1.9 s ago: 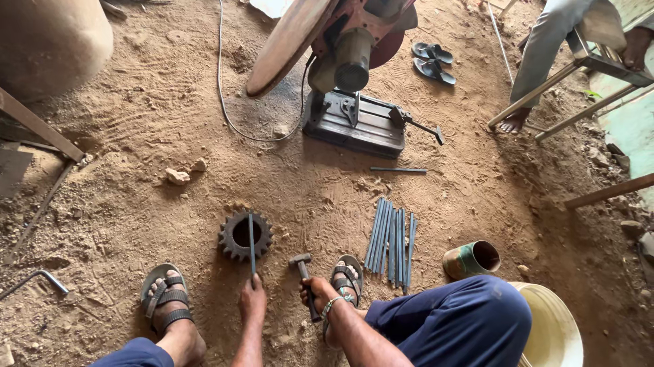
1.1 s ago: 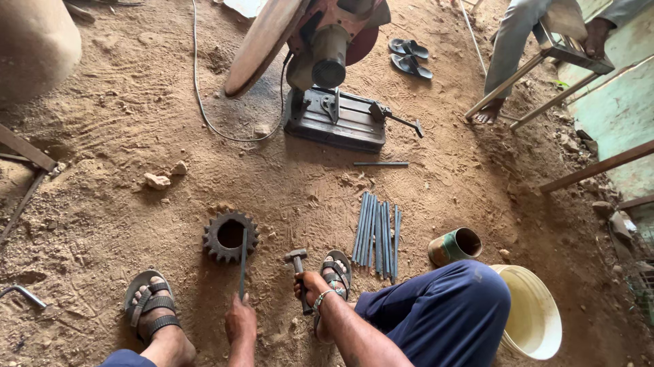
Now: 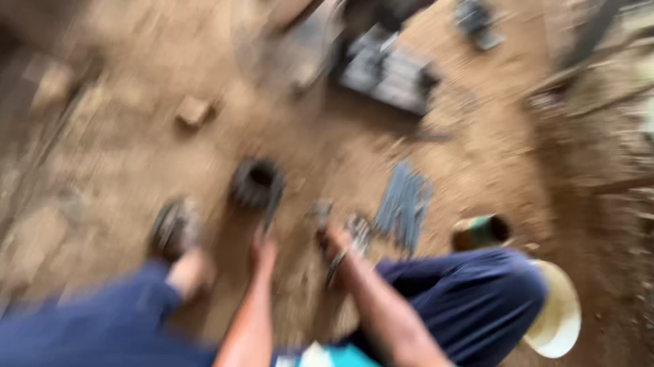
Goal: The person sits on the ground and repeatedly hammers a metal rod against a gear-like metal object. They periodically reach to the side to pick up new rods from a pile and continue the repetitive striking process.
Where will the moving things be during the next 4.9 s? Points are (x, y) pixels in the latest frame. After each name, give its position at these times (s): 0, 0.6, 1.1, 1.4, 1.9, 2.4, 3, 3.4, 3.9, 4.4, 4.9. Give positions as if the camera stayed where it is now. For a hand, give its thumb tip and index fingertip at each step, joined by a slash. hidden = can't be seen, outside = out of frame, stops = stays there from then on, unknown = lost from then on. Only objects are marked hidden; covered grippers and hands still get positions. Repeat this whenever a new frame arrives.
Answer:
small hammer: (324, 226) (306, 195) (307, 186) (318, 191) (319, 195) (309, 182) (308, 174) (306, 170) (306, 186) (299, 184) (300, 173)
short metal rod: (271, 210) (271, 210) (278, 209) (280, 199) (279, 196) (272, 198) (273, 205) (272, 204) (272, 205) (269, 206) (266, 206)
left hand: (268, 231)/(266, 226) (266, 230)/(271, 242) (274, 225)/(274, 241) (272, 218)/(277, 237) (274, 213)/(271, 219) (268, 223)/(266, 232) (268, 227)/(270, 235) (268, 227)/(269, 236) (265, 223)/(271, 240) (262, 217)/(269, 236) (258, 218)/(266, 236)
right hand: (318, 219)/(319, 223) (305, 211)/(309, 203) (305, 211)/(309, 196) (316, 206)/(320, 199) (318, 203)/(321, 202) (311, 196)/(311, 202) (309, 192)/(310, 191) (307, 192)/(311, 188) (310, 197)/(311, 195) (304, 195)/(305, 188) (307, 188)/(307, 183)

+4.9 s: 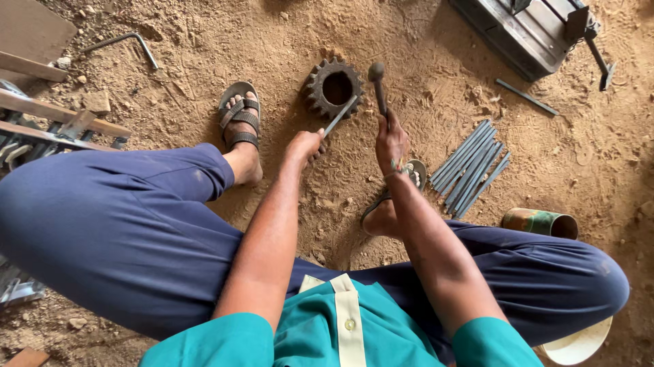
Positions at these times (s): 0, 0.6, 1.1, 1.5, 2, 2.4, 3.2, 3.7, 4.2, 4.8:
small hammer: (381, 100) (379, 108) (374, 113) (373, 108) (367, 109) (373, 109) (361, 110) (366, 107) (368, 115) (387, 115)
short metal rod: (333, 122) (320, 105) (319, 102) (318, 102) (318, 102) (319, 102) (313, 103) (317, 103) (317, 105) (320, 112)
left hand: (321, 132)/(322, 153) (312, 107)/(297, 115) (312, 101)/(292, 108) (309, 103)/(288, 110) (306, 106)/(285, 116) (305, 107)/(283, 113) (304, 107)/(283, 108) (304, 106)/(285, 109) (303, 110)/(284, 112) (308, 118)/(300, 133)
right hand: (382, 118)/(383, 114) (379, 124)/(383, 119) (377, 127)/(378, 123) (374, 125)/(379, 117) (375, 122)/(376, 116) (379, 125)/(381, 119) (367, 128)/(372, 117) (370, 126)/(376, 117) (371, 131)/(375, 125) (386, 128)/(387, 125)

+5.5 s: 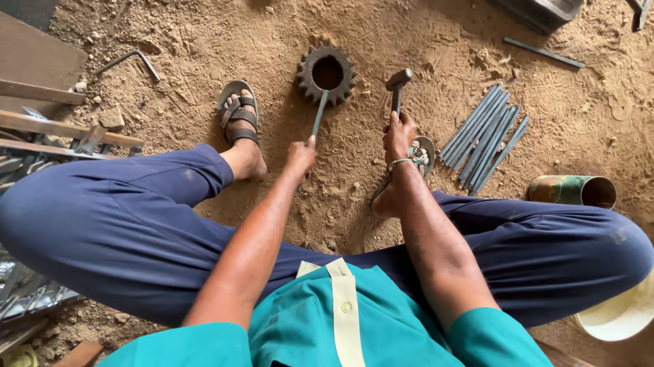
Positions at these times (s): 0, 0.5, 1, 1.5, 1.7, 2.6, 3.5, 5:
small hammer: (396, 103) (403, 112) (403, 103) (400, 99) (393, 102) (359, 94) (379, 93) (363, 101)
short metal rod: (318, 121) (330, 160) (343, 104) (320, 112) (322, 115) (315, 118) (302, 121) (297, 110)
left hand: (312, 135)/(309, 151) (322, 159)/(319, 162) (324, 131)/(322, 141) (308, 134)/(303, 139) (310, 134)/(305, 134) (300, 137)/(300, 135) (297, 125)/(294, 126) (289, 118)/(290, 121)
right hand: (394, 113)/(396, 111) (399, 113)/(397, 117) (399, 113)/(398, 116) (396, 112)/(394, 115) (391, 113)/(390, 113) (361, 113)/(366, 103) (381, 110)/(388, 101) (366, 114)/(372, 104)

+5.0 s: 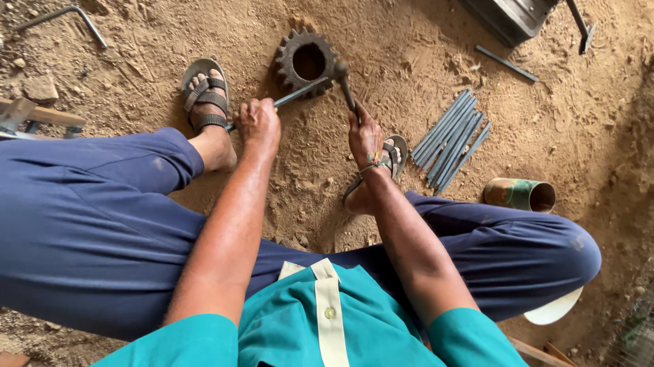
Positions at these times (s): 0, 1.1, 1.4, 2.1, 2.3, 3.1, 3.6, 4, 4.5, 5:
small hammer: (349, 99) (342, 98) (360, 99) (350, 101) (358, 90) (445, 60) (427, 84) (441, 81) (448, 93) (447, 95)
short metal rod: (280, 103) (280, 105) (294, 108) (294, 107) (295, 108) (350, 63) (360, 56) (358, 56) (341, 58) (327, 70)
left hand: (271, 111)/(271, 114) (269, 111)/(271, 112) (277, 121)/(275, 121) (273, 121)/(269, 122) (278, 123)/(274, 123) (361, 62)/(359, 60) (363, 52)/(365, 50) (367, 56)/(362, 52) (356, 50)/(353, 56) (338, 67)/(331, 54)
right hand: (352, 113)/(357, 103) (347, 117)/(353, 102) (361, 115)/(365, 108) (354, 110)/(347, 115) (360, 100)/(350, 105) (439, 77)/(429, 74) (432, 119)/(439, 94) (442, 118)/(448, 93) (446, 117)/(442, 105) (444, 115)/(438, 108)

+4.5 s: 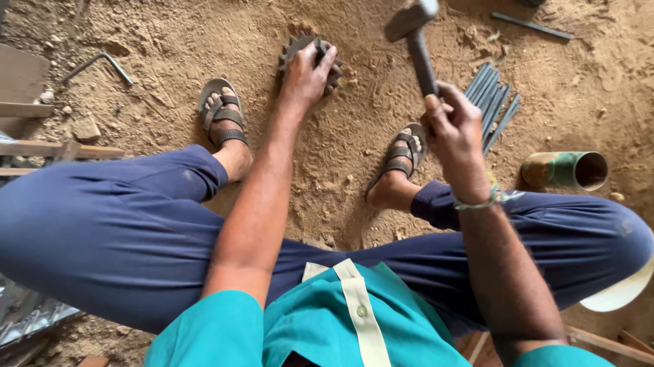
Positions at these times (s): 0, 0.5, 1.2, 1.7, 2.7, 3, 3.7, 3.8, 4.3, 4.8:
small hammer: (424, 71) (425, 73) (419, 77) (407, 92) (377, 111) (375, 113) (353, 62) (341, 75) (344, 81) (352, 74)
short metal rod: (321, 55) (312, 69) (335, 70) (319, 93) (321, 96) (317, 96) (312, 95) (310, 96) (312, 104) (311, 102)
left hand: (332, 45)/(334, 51) (322, 64)/(314, 53) (330, 103)/(332, 100) (311, 130)/(305, 119) (319, 134)/(310, 123) (312, 128)/(307, 127) (297, 127)/(299, 122) (298, 126)/(300, 123) (300, 132)/(295, 124) (296, 133)/(294, 122)
right hand: (425, 96)/(422, 84) (424, 94)/(420, 88) (413, 95)/(412, 92) (399, 105)/(399, 106) (373, 123)/(376, 120) (372, 124)/(375, 123) (353, 87)/(353, 79) (345, 90)/(347, 83) (346, 97)/(352, 89) (351, 99)/(357, 89)

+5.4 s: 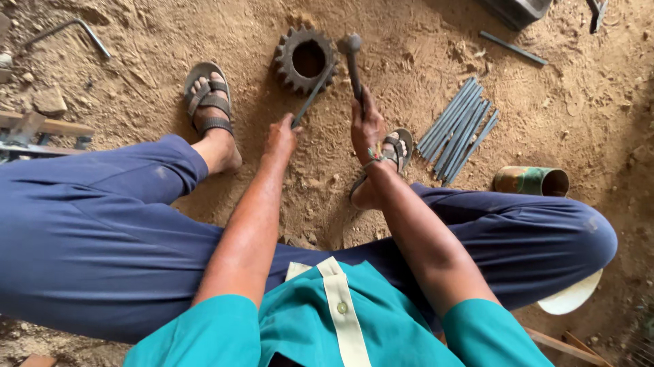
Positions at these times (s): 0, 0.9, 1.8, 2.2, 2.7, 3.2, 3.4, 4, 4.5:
small hammer: (355, 77) (376, 95) (394, 97) (368, 94) (342, 98) (345, 91) (352, 90) (350, 89) (353, 95)
short metal rod: (312, 98) (347, 112) (336, 105) (313, 101) (312, 106) (316, 103) stops
left hand: (292, 129)/(294, 119) (356, 105)/(375, 95) (326, 117)/(323, 119) (303, 118)/(302, 121) (304, 119)/(299, 117) (302, 124)/(302, 127) stops
right hand: (354, 103)/(361, 90) (382, 90)/(369, 103) (385, 92)/(382, 101) (368, 95)/(358, 109) (348, 112)/(350, 114) (347, 108)/(347, 115) (352, 107)/(349, 115) (350, 104)/(351, 111) (352, 110)/(352, 119)

